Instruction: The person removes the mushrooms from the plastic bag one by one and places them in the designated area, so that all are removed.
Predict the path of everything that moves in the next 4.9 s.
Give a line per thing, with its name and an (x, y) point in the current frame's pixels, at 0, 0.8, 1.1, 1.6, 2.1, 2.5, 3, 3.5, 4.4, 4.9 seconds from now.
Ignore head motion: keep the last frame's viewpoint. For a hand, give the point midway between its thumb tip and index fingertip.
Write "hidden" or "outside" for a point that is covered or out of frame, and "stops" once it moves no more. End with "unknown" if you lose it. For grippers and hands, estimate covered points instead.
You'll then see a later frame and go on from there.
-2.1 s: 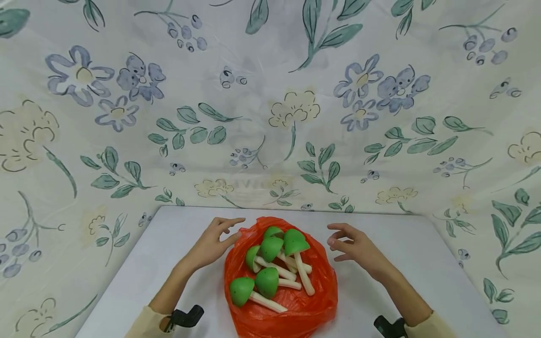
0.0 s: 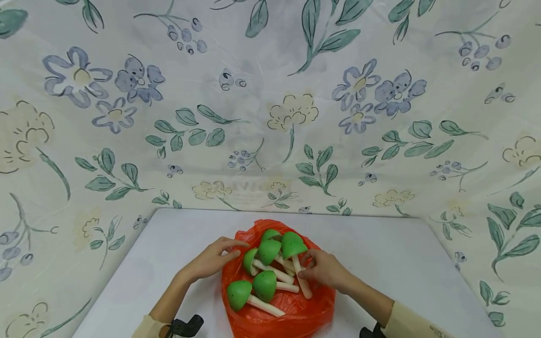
green-capped toy mushroom: (297, 261) (297, 261) (296, 261) (298, 261) (298, 259) (302, 257) (318, 245) (341, 246) (341, 252) (341, 253)
right hand: (286, 268) (284, 267) (285, 271) (288, 272) (289, 265) (292, 262) (305, 250) (329, 249) (332, 255) (333, 253)

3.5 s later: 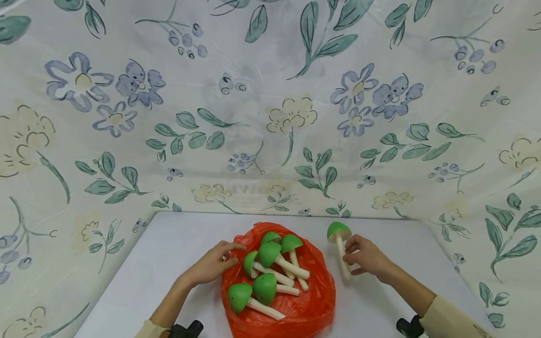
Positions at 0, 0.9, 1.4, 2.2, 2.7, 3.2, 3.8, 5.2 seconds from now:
right hand: (329, 251) (332, 257) (332, 255) (296, 256) (282, 260) (277, 259) (277, 266) (285, 269)

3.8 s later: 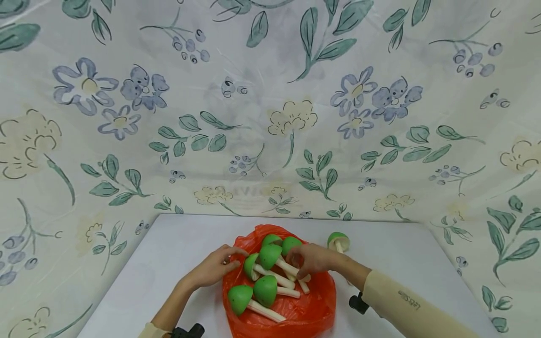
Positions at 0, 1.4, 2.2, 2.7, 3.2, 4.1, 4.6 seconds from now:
green-capped toy mushroom: (282, 264) (286, 265) (300, 256) (313, 256) (332, 250) (355, 247) (361, 245)
right hand: (278, 268) (286, 271) (297, 263) (310, 265) (325, 259) (343, 256) (348, 254)

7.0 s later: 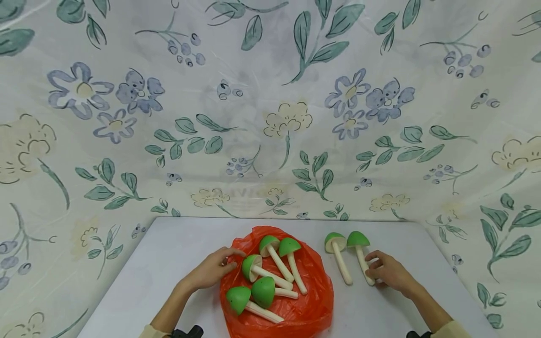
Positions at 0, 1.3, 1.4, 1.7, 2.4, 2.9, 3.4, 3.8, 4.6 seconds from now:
right hand: (350, 264) (348, 253) (346, 253) (335, 250) (309, 250) (297, 252) (286, 253) (283, 260) (279, 268)

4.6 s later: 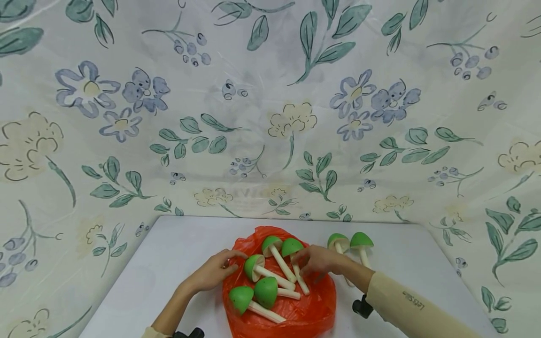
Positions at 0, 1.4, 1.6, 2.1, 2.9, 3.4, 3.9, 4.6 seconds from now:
green-capped toy mushroom: (295, 264) (302, 263) (304, 263) (313, 266) (330, 261) (347, 262) (362, 257) (378, 245)
right hand: (281, 268) (294, 267) (297, 267) (306, 268) (323, 264) (341, 264) (358, 261) (370, 250)

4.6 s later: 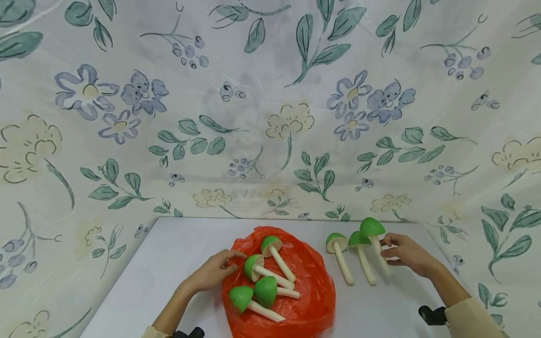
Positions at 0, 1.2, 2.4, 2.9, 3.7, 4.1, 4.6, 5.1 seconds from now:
green-capped toy mushroom: (376, 244) (387, 253) stops
right hand: (368, 249) (378, 258) (377, 260) (379, 256) (328, 241) (296, 253) (282, 253) (269, 259)

